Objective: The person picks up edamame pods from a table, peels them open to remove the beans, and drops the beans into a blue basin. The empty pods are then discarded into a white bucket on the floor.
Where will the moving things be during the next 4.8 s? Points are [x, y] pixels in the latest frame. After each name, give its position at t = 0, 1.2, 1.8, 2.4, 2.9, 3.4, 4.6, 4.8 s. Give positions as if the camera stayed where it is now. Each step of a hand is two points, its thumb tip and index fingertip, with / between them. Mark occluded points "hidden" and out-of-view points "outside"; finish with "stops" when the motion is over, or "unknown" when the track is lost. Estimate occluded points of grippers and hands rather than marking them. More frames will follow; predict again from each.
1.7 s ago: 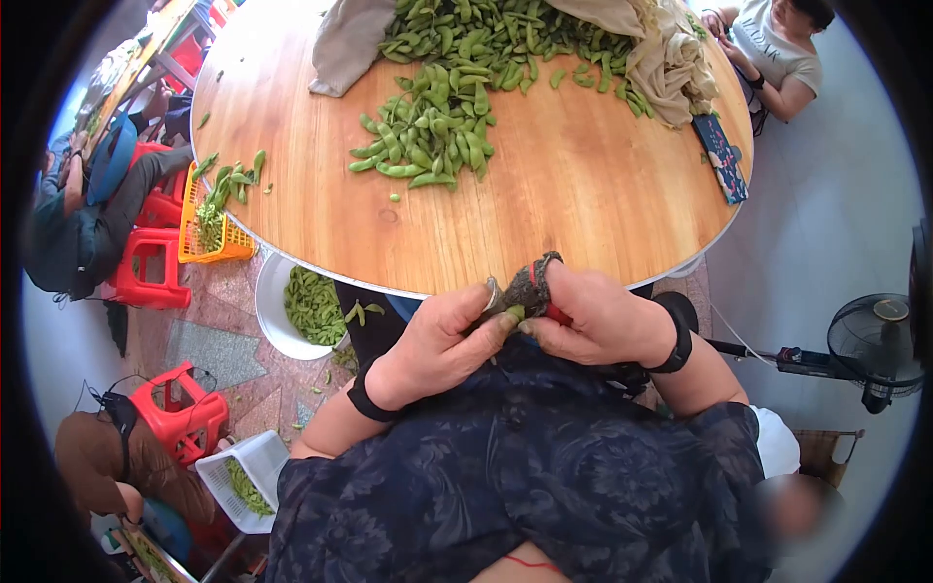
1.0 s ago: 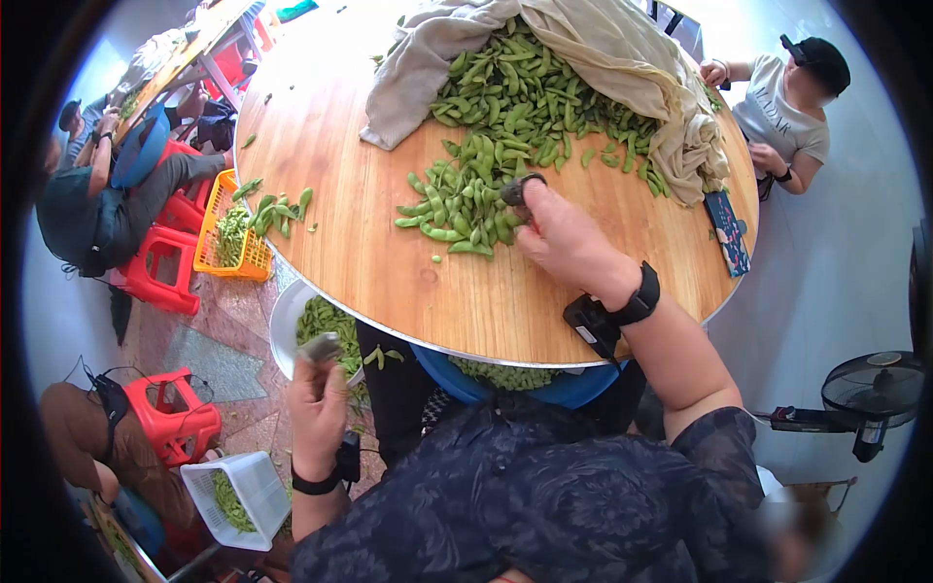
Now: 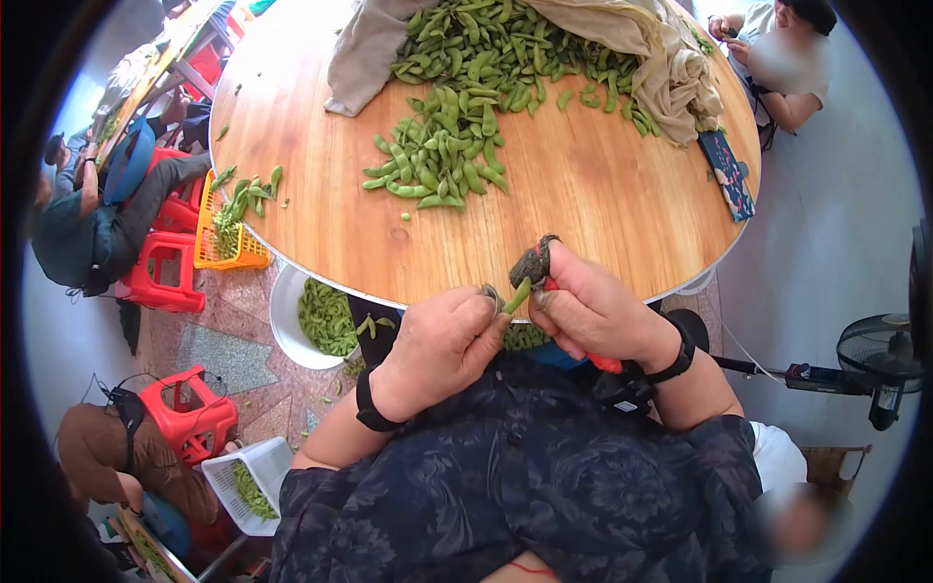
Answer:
small red-handled knife: [577, 329] hidden hidden hidden hidden hidden [572, 328] [544, 301]
green edamame pod: [518, 296] [505, 295] [514, 320] [507, 338] [435, 345] hidden hidden hidden
green edamame pod: hidden hidden hidden hidden hidden [491, 173] [522, 294] [522, 301]
left hand: [505, 318]/[481, 325] [502, 296]/[504, 321] [511, 338]/[496, 345] [498, 354]/[479, 361] [436, 363]/[422, 365] [347, 346]/[349, 335] [511, 318]/[495, 319] [508, 326]/[494, 325]
right hand: [548, 293]/[533, 291] [522, 304]/[527, 288] [532, 318]/[532, 292] [533, 347]/[547, 335] [534, 343]/[547, 335] [507, 179]/[512, 159] [543, 305]/[531, 304] [541, 306]/[533, 306]

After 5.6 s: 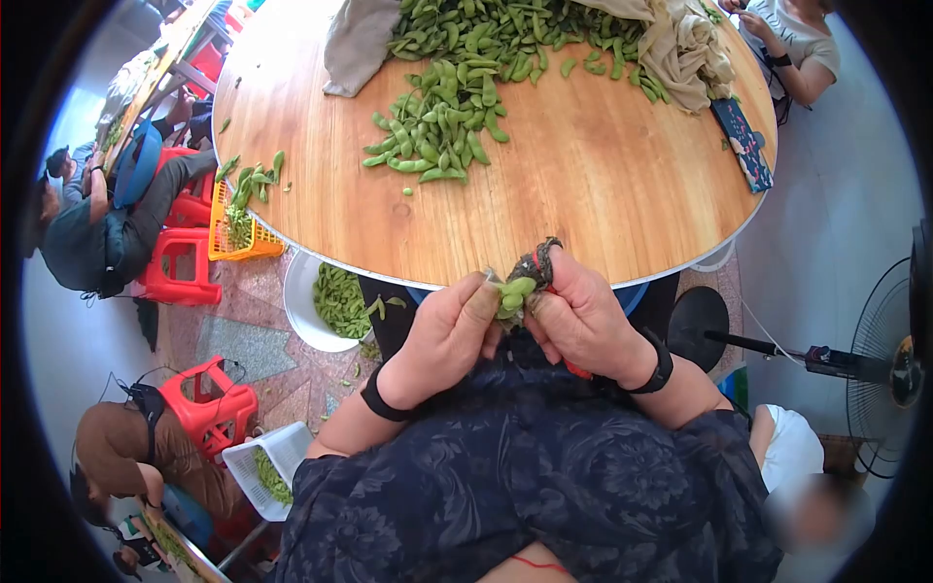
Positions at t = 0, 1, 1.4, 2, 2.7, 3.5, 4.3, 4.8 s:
small red-handled knife: [566, 354] [574, 320] [582, 318] [623, 317] [599, 288] [566, 250] [573, 323] [585, 326]
green edamame pod: [513, 294] [530, 315] [533, 325] [571, 315] hidden hidden hidden hidden
green edamame pod: hidden hidden hidden hidden hidden [493, 249] [521, 289] [545, 261]
left hand: [506, 300]/[499, 312] [515, 330]/[490, 333] [514, 328]/[508, 325] [538, 329]/[561, 299] [327, 329]/[325, 300] [486, 255]/[505, 272] [511, 287]/[526, 301] [526, 312]/[506, 322]
right hand: [531, 294]/[524, 299] [554, 321]/[567, 310] [563, 322]/[579, 310] [598, 314]/[602, 300] [517, 139]/[527, 119] [541, 260]/[532, 232] [538, 298]/[524, 292] [564, 272]/[568, 246]

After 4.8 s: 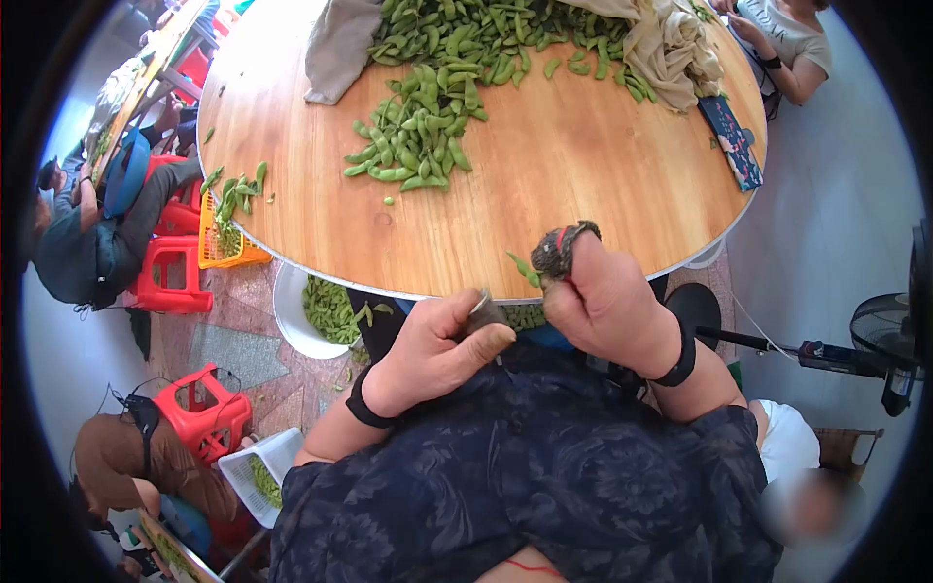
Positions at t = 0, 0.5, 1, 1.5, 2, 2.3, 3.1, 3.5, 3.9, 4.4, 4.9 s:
small red-handled knife: [569, 336] [582, 338] [586, 339] [591, 339] [595, 340] hidden hidden hidden hidden hidden hidden
green edamame pod: [526, 271] [522, 287] [520, 291] [522, 293] [543, 281] [517, 302] [552, 291] [480, 292] hidden hidden hidden
bunch of green edamame pods: [414, 137] [414, 137] [414, 137] [414, 137] [414, 137] [414, 137] [414, 137] [414, 137] [422, 133] [455, 162] [511, 176]
left hand: [508, 323]/[490, 332] [510, 298]/[511, 327] [504, 308]/[512, 316] [517, 311]/[531, 312] [530, 309]/[538, 328] [531, 317]/[532, 330] [513, 333]/[542, 326] [481, 312]/[513, 283] [266, 332]/[237, 292] [416, 229]/[381, 154] [463, 229]/[447, 180]
right hand: [546, 281]/[549, 255] [533, 301]/[530, 288] [534, 292]/[552, 284] [538, 294]/[550, 277] [559, 278]/[545, 283] [550, 310]/[557, 302] [589, 295]/[589, 278] [525, 305]/[528, 285] [454, 68]/[463, 47] [507, 135]/[512, 115] [591, 140]/[594, 127]

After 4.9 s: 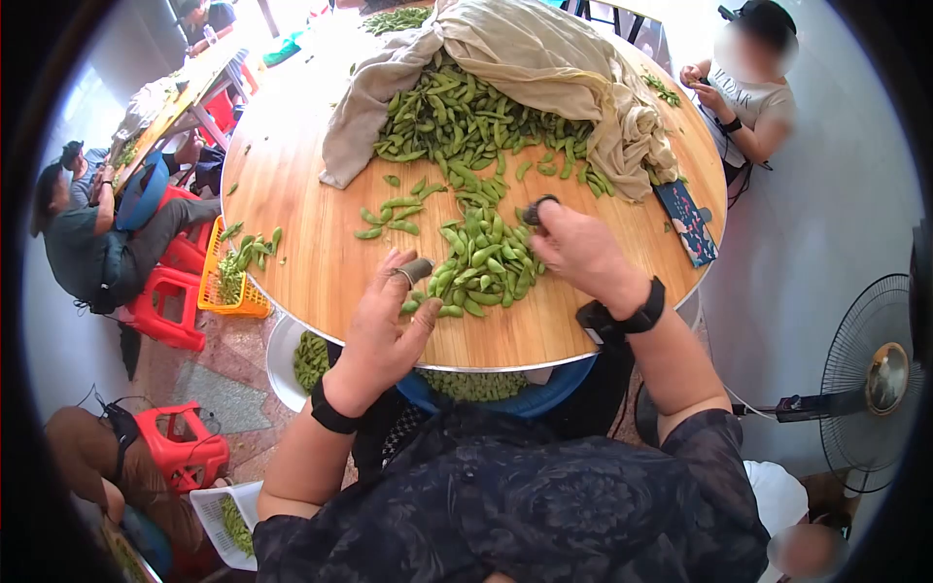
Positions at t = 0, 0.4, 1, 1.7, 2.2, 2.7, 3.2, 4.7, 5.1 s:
small red-handled knife: hidden [563, 242] [561, 333] [602, 332] [549, 373] [511, 424] hidden hidden hidden
green edamame pod: hidden hidden [508, 307] [545, 303] [525, 369] [477, 384] [437, 374] hidden hidden
left hand: [435, 306]/[425, 267] [469, 332]/[479, 322] [500, 323]/[514, 338] [540, 319]/[543, 336] [521, 383]/[501, 389] [477, 403]/[452, 395] [424, 375]/[427, 396] [326, 398]/[321, 382] [421, 332]/[421, 318]
right hand: [545, 235]/[548, 224] [546, 242]/[544, 222] [540, 304]/[536, 291] [590, 305]/[573, 291] [541, 375]/[530, 377] [487, 381]/[476, 390] [503, 397]/[514, 387] [469, 324]/[469, 312] [495, 390]/[492, 375]

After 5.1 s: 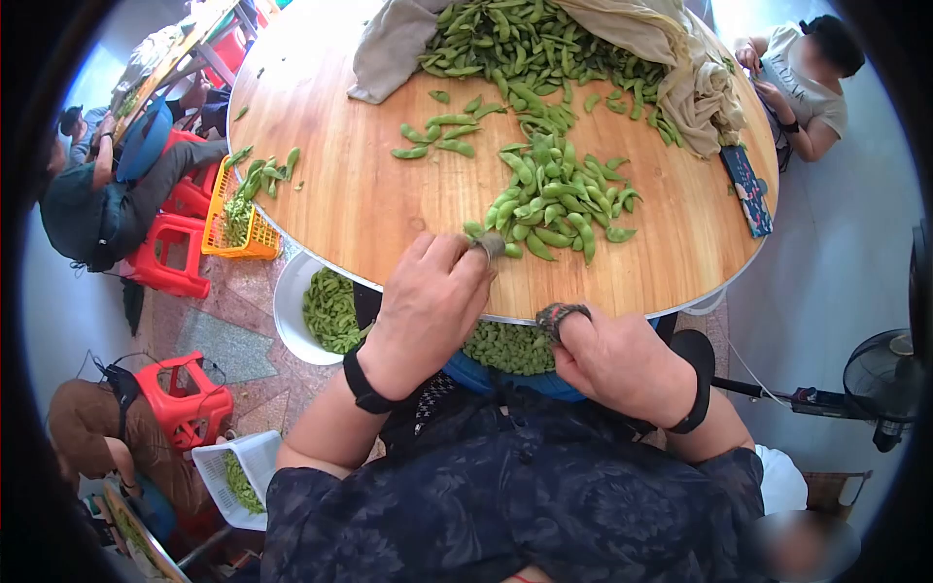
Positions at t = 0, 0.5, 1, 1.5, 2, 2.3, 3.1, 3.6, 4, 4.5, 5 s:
small red-handled knife: hidden hidden [593, 270] [608, 335] [598, 326] [601, 365] [569, 359] [566, 341] [564, 325] [560, 303] [559, 310]
green edamame pod: [506, 249] [517, 259] [528, 269] [544, 289] [548, 314] [546, 315] [530, 348] [365, 333] hidden hidden hidden
green edamame pod: [460, 239] [460, 239] [460, 239] [460, 239] [460, 239] [460, 239] [460, 239] [460, 239] [479, 258] [505, 283] [519, 319]
left hand: [480, 274]/[483, 256] [479, 252]/[478, 239] [527, 294]/[521, 297] [542, 311]/[524, 327] [549, 337]/[542, 340] [543, 341]/[547, 358] [521, 351]/[498, 375] [377, 357]/[360, 362] [407, 354]/[403, 346] [498, 310]/[501, 322] [509, 337]/[491, 342]
right hand: [567, 350]/[568, 333] [528, 258]/[525, 242] [572, 265]/[560, 238] [584, 298]/[560, 292] [579, 320]/[565, 318] [567, 315]/[553, 321] [545, 365]/[549, 326] [557, 310]/[558, 295] [472, 241]/[444, 223] [529, 274]/[520, 254] [548, 318]/[548, 313]

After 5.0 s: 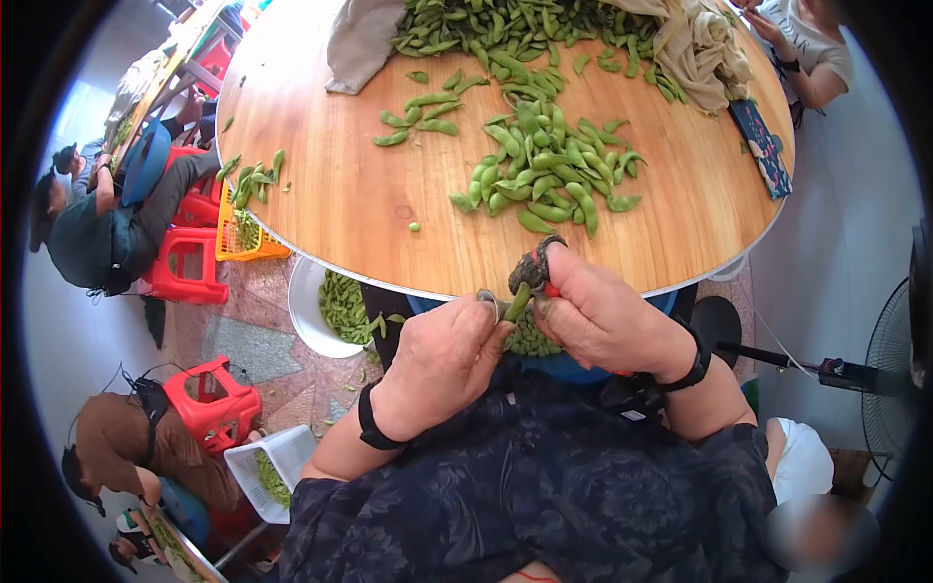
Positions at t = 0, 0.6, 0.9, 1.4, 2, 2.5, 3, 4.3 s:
small red-handled knife: [554, 293] [575, 348] [559, 320] hidden hidden hidden hidden [576, 339]
green edamame pod: [518, 303] [519, 313] [513, 321] [530, 348] [539, 356] [569, 349] hidden hidden
green edamame pod: [535, 223] [535, 223] [535, 223] [535, 223] [535, 223] [535, 223] hidden [549, 345]
left hand: [504, 324]/[484, 331] [527, 337]/[509, 319] [510, 325]/[507, 338] [530, 362]/[511, 366] [538, 358]/[538, 352] [556, 354]/[564, 326] [329, 340]/[320, 312] [541, 364]/[521, 364]
right hand: [543, 303]/[543, 296] [538, 306]/[529, 309] [533, 327]/[531, 315] [552, 347]/[561, 333] [562, 375]/[569, 362] [586, 347]/[596, 331] [547, 235]/[533, 217] [567, 352]/[568, 331]

